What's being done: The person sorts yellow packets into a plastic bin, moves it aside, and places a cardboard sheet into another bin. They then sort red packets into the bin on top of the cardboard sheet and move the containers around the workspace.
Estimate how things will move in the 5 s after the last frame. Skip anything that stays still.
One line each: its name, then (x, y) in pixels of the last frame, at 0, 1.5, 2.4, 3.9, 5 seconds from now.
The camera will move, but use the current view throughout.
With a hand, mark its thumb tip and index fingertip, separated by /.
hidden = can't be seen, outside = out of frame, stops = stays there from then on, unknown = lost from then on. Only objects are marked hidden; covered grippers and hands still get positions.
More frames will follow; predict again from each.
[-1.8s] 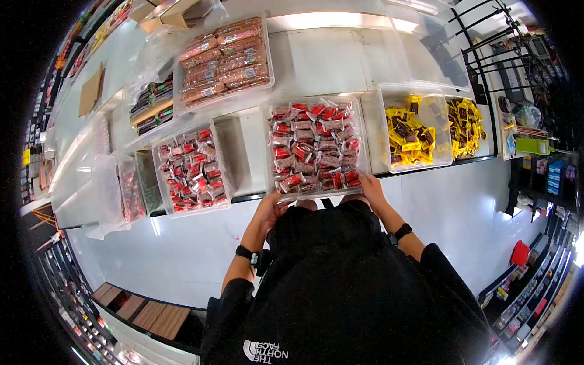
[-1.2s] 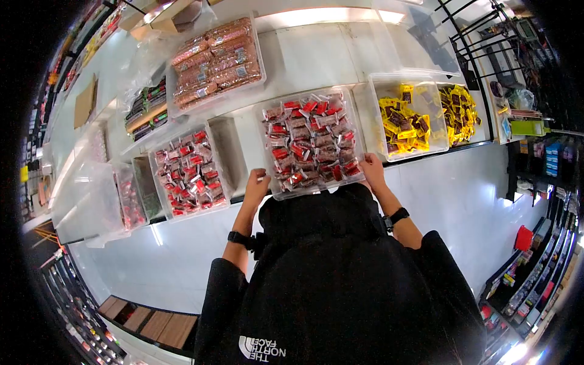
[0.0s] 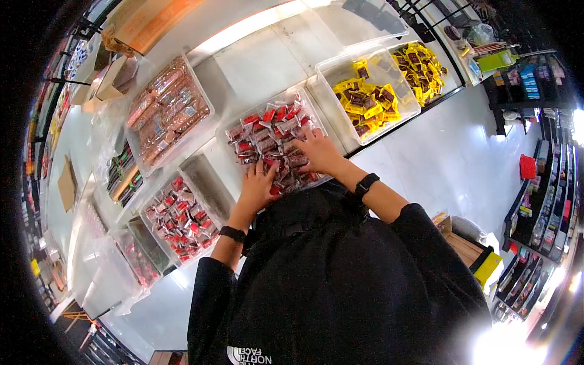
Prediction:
handful of red packets: hidden (278, 158) (220, 190) hidden hidden
left hand: (276, 193)/(276, 159) (269, 180)/(278, 164) (226, 197)/(216, 190) (280, 193)/(275, 156) (280, 190)/(277, 161)
right hand: (303, 166)/(295, 140) (303, 167)/(289, 156) (211, 194)/(220, 183) (298, 178)/(277, 150) (306, 169)/(286, 153)

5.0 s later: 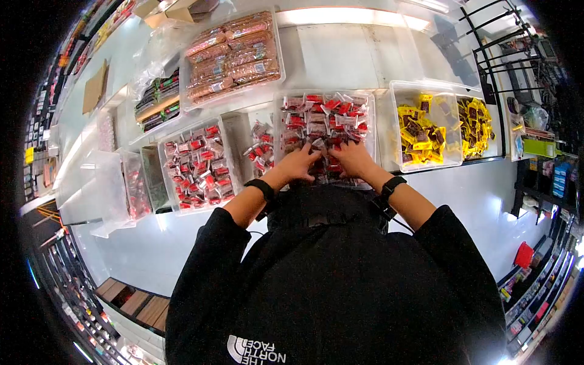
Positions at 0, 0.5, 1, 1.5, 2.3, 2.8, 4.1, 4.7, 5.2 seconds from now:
handful of red packets: (324, 153) (318, 155) (253, 132) hidden hidden hidden hidden hidden hidden
handful of red packets: hidden hidden hidden hidden hidden hidden hidden (327, 104) (313, 108)
left hand: (312, 179)/(320, 151) (304, 172)/(305, 150) (254, 149)/(249, 147) (242, 136)/(245, 131) (313, 114)/(299, 96) (324, 109)/(314, 106) (265, 113)/(265, 108) (329, 109)/(329, 97) (318, 111)/(314, 99)
right hand: (344, 171)/(332, 148) (332, 160)/(326, 139) (246, 148)/(256, 126) (256, 152)/(255, 134) (335, 113)/(356, 98) (326, 116)/(340, 107) (340, 100)/(344, 98) (336, 99)/(340, 95) (310, 104)/(313, 98)

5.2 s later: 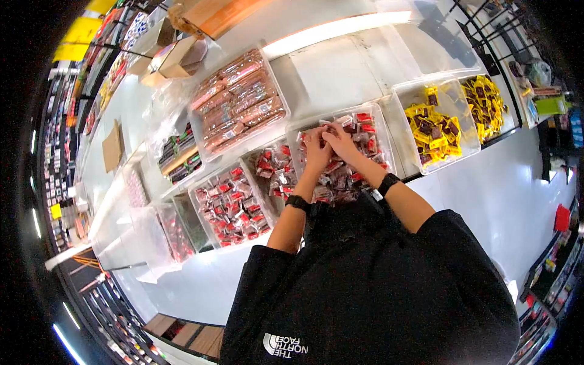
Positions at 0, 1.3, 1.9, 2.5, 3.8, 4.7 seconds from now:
left hand: (329, 136)/(323, 125) (331, 141)/(316, 129) (324, 143)/(322, 139) (266, 162)/(265, 158) (331, 166)/(332, 158) (302, 170)/(299, 160)
right hand: (320, 132)/(323, 123) (334, 137)/(335, 135) (322, 137)/(327, 139) (299, 156)/(299, 147) (318, 154)/(323, 155) (351, 141)/(346, 136)

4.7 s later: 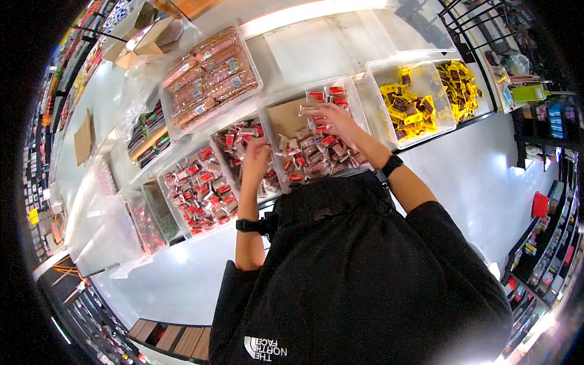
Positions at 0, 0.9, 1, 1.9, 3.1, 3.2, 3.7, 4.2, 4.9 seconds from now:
handful of red packets: hidden hidden hidden hidden (323, 122) (325, 121) (260, 134) hidden hidden
left hand: (273, 145)/(269, 136) (304, 137)/(300, 127) (296, 136)/(292, 128) (293, 131)/(290, 119) (317, 120)/(313, 111) (317, 121)/(314, 113) (242, 122)/(250, 116) (264, 132)/(260, 125) (315, 126)/(305, 120)
right hand: (323, 113)/(318, 110) (295, 130)/(299, 128) (289, 136)/(297, 127) (347, 103)/(350, 93) (325, 124)/(325, 110) (323, 126)/(320, 113) (255, 139)/(242, 117) (324, 120)/(333, 103) (303, 123)/(308, 119)

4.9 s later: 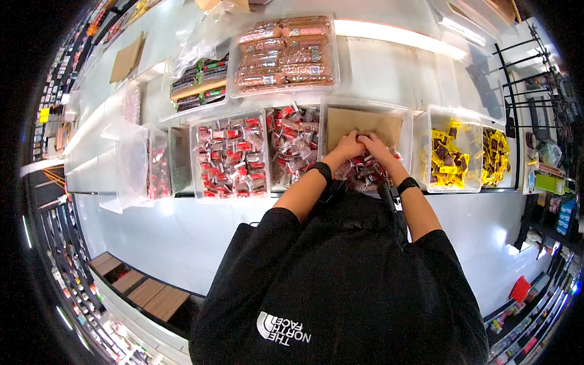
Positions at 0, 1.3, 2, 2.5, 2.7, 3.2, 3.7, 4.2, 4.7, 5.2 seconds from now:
handful of red packets: hidden hidden (349, 147) (350, 154) (341, 146) (306, 132) hidden hidden hidden hidden
handful of red packets: hidden hidden hidden hidden hidden hidden hidden (355, 161) (347, 159) (296, 115)
left hand: (367, 142)/(358, 133) (345, 161)/(348, 142) (352, 150)/(347, 134) (355, 147)/(354, 146) (344, 137)/(344, 132) (292, 131)/(287, 125) (348, 148)/(347, 141) (351, 165)/(346, 150) (354, 159)/(352, 145) (290, 119)/(287, 111)
right hand: (359, 135)/(361, 134) (376, 147)/(385, 146) (352, 146)/(355, 139) (351, 142)/(346, 143) (337, 128)/(339, 130) (314, 123)/(310, 117) (382, 162)/(384, 156) (351, 162)/(361, 159) (345, 148)/(343, 143) (308, 113)/(302, 105)

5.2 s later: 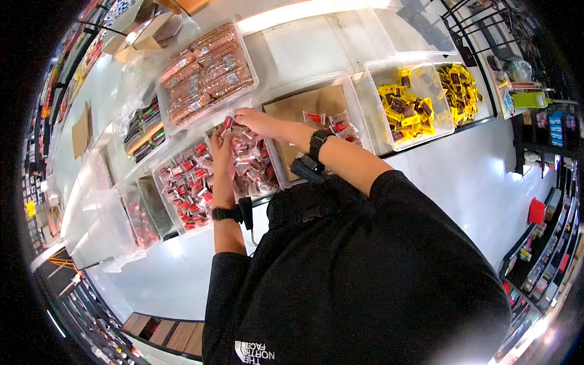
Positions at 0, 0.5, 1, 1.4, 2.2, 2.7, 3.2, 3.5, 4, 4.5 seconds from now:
handful of red packets: hidden hidden (302, 156) (304, 166) (284, 153) hidden hidden hidden hidden hidden
handful of red packets: hidden hidden hidden (322, 155) (314, 163) (304, 136) (320, 151) (315, 149) (260, 152) hidden
left hand: (227, 132)/(224, 126) (301, 163)/(296, 142) (298, 162)/(294, 135) (301, 174)/(303, 153) (280, 154)/(275, 147) (231, 181)/(225, 176) (273, 251)/(272, 248) (306, 245)/(304, 241) (273, 245)/(272, 240) (270, 230)/(272, 229)
right hand: (238, 122)/(232, 115) (313, 110)/(311, 96) (313, 150)/(311, 144) (323, 160)/(318, 141) (320, 168)/(318, 157) (312, 145)/(306, 137) (320, 153)/(313, 143) (318, 156)/(316, 145) (253, 152)/(253, 147) (327, 125)/(329, 116)

